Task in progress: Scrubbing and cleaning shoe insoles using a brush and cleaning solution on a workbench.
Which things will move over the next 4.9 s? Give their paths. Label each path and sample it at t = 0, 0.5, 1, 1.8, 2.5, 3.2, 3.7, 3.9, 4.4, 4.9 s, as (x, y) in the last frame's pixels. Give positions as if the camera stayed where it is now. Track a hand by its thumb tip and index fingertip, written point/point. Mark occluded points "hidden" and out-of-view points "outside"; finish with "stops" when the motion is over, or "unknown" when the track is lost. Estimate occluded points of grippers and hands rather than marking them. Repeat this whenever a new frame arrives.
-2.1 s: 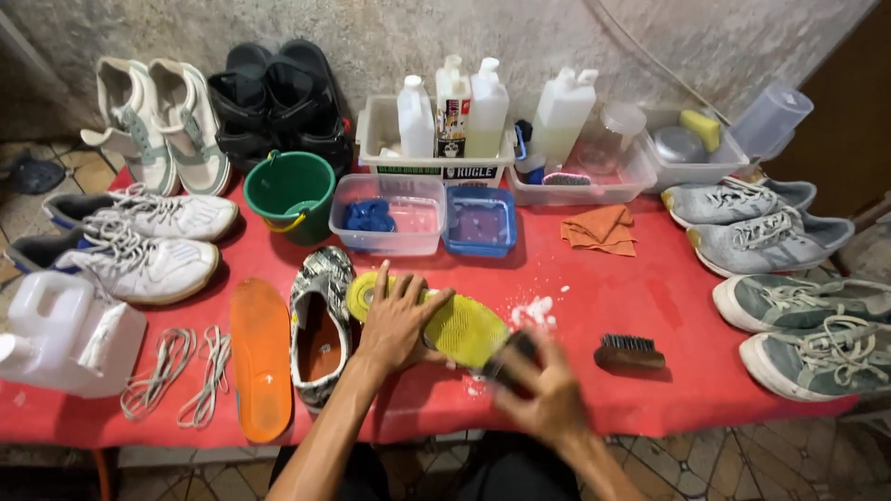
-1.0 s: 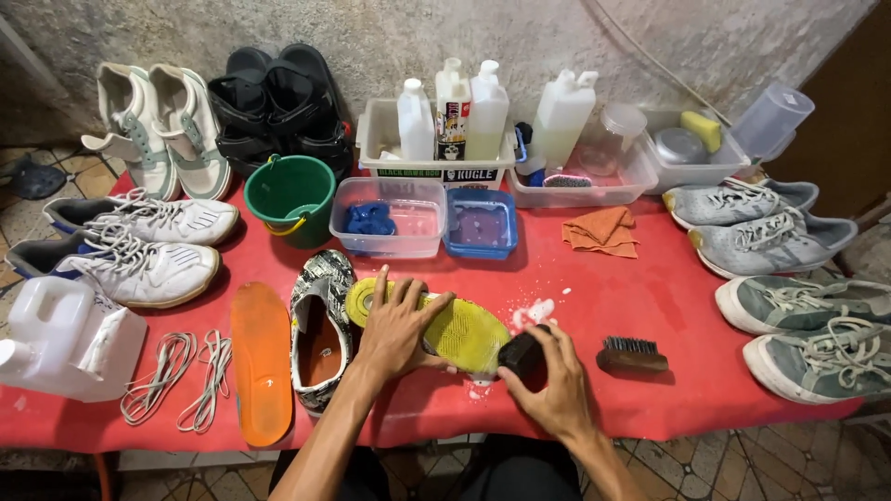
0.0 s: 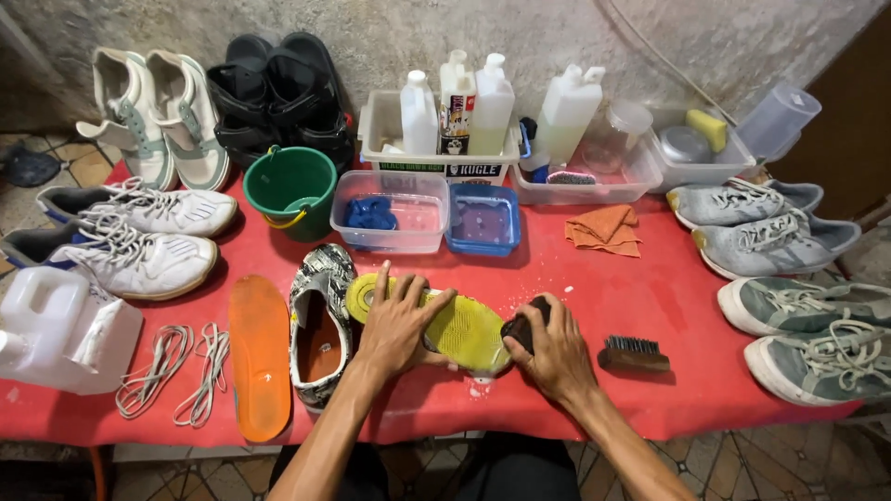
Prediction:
black scrub brush: (526, 321) (514, 322) (506, 334) (495, 349) (475, 380) (513, 334) (523, 328) (522, 338) (522, 332) (522, 345)
left hand: (446, 367)/(448, 295) (451, 365)/(449, 294) (460, 370)/(453, 285) stops
right hand: (498, 351)/(513, 318) (481, 354)/(498, 310) (483, 359)/(497, 326) (464, 369)/(479, 330) (456, 373)/(475, 351) (487, 353)/(507, 328) (489, 346)/(512, 327) (488, 348)/(514, 335) (488, 350)/(511, 333) (487, 367)/(517, 327)

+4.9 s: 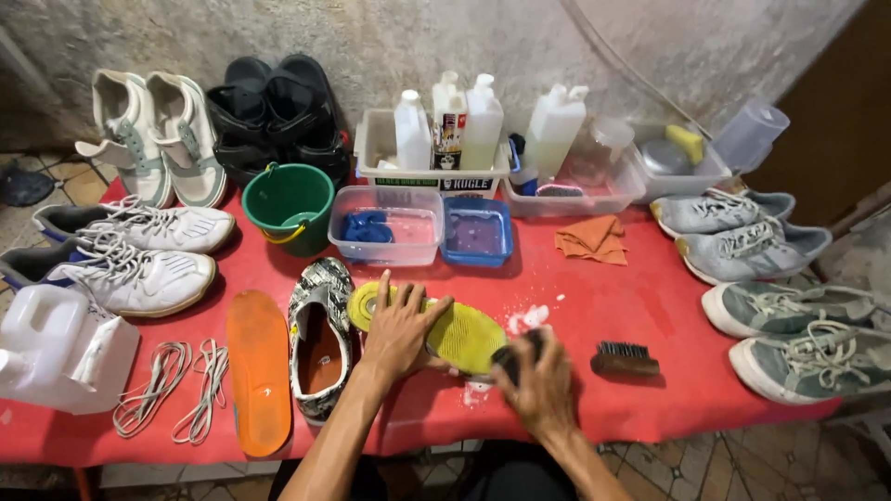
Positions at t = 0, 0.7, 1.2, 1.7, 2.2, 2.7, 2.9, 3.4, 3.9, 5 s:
black scrub brush: (518, 355) (506, 362) (507, 357) (493, 374) (483, 376) (492, 377) (485, 382) (585, 316) (622, 311) (622, 311)
orange cloth: (592, 239) (592, 239) (592, 239) (592, 239) (592, 239) (592, 239) (592, 239) (592, 239) (592, 239) (546, 337)
right hand: (484, 377)/(512, 337) (479, 392)/(499, 361) (476, 378)/(498, 351) (473, 399)/(486, 366) (462, 401)/(471, 353) (482, 407)/(482, 355) (475, 385)/(484, 345) (555, 319)/(590, 280) (594, 272)/(614, 249) (552, 318)/(554, 314)

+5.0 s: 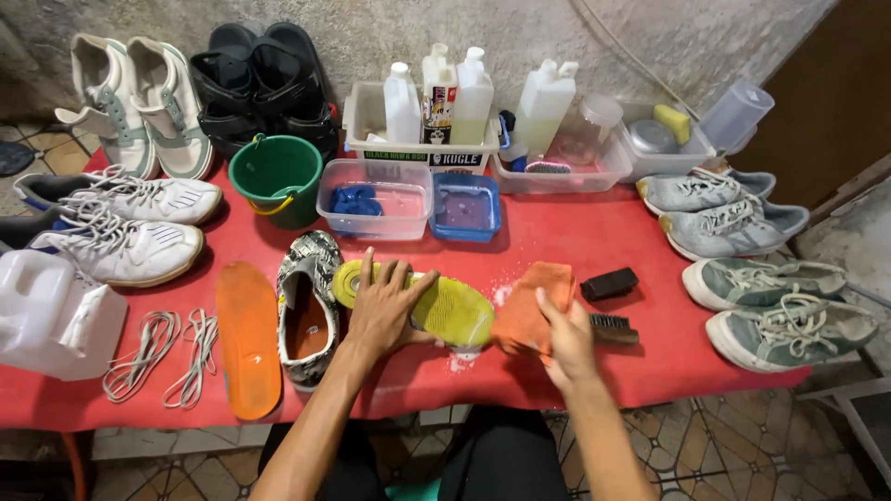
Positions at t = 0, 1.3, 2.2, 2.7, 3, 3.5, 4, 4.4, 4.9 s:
shoe with yellow sole: (415, 302) (414, 300) (418, 293) (421, 284) (422, 287) (420, 290) (417, 301) stops
black scrub brush: (608, 285) (608, 285) (608, 285) (608, 285) (608, 285) (608, 285) (608, 285) (606, 291) (554, 246)
orange cloth: (532, 308) (441, 341) (466, 331) (476, 317) (445, 308) (630, 314) (649, 330) (661, 339) (661, 339)
left hand: (434, 344)/(434, 276) (423, 303)/(434, 268) (426, 327)/(439, 266) (425, 303)/(442, 261) (426, 296)/(448, 257) (430, 315)/(444, 254) (427, 335)/(430, 267) (421, 337)/(422, 276) (421, 337)/(422, 278)
right hand: (537, 289)/(539, 285) (448, 373)/(442, 321) (487, 350)/(469, 313) (490, 343)/(475, 298) (453, 347)/(422, 308) (633, 326)/(613, 293) (605, 303)/(641, 271) (586, 301)/(608, 283) (538, 268)/(558, 225)

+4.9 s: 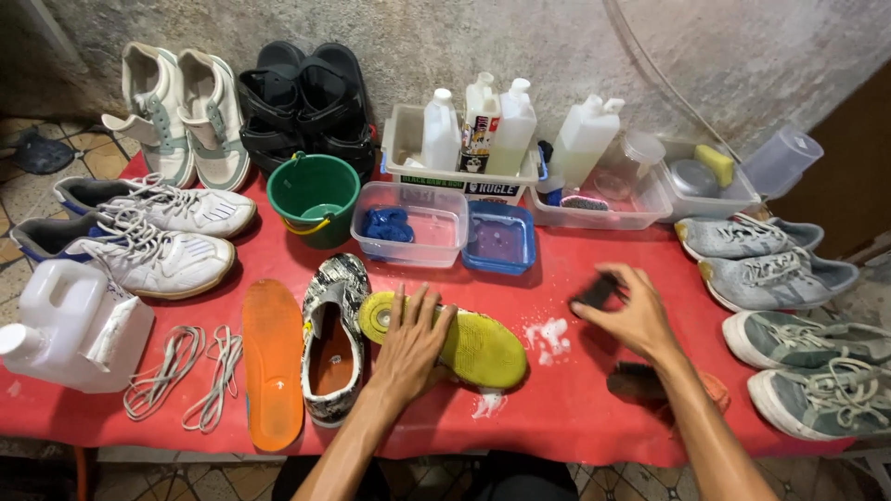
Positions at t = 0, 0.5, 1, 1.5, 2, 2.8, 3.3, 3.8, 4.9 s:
black scrub brush: (596, 294) (506, 229) (517, 215) (492, 294) (510, 343) (510, 364) (484, 378) (485, 380) (501, 355)
left hand: (446, 374)/(452, 313) (442, 370)/(451, 302) (444, 373)/(451, 302) (447, 375)/(451, 304) (453, 374)/(467, 301) (430, 351)/(465, 303) (438, 359)/(463, 304) (444, 357)/(463, 306) (464, 330)/(449, 306)
right hand: (575, 313)/(597, 269) (487, 245)/(503, 215) (497, 234)/(517, 207) (479, 318)/(491, 276) (485, 380)/(499, 333) (494, 384)/(506, 340) (471, 390)/(496, 338) (479, 393)/(481, 346) (476, 389)/(482, 345)

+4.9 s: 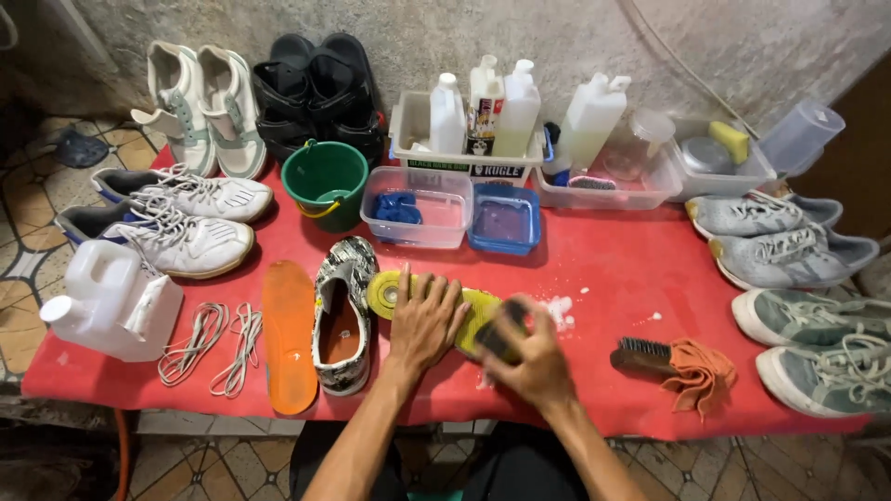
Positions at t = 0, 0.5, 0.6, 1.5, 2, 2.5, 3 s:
black scrub brush: (503, 330) (485, 345) (511, 324) (512, 324) (517, 316) (505, 323) (490, 346)
right hand: (481, 363)/(486, 320) (468, 370)/(471, 327) (479, 342)/(495, 306) (486, 343)/(503, 299) (482, 338)/(495, 299) (486, 353)/(487, 312) (475, 363)/(474, 325)

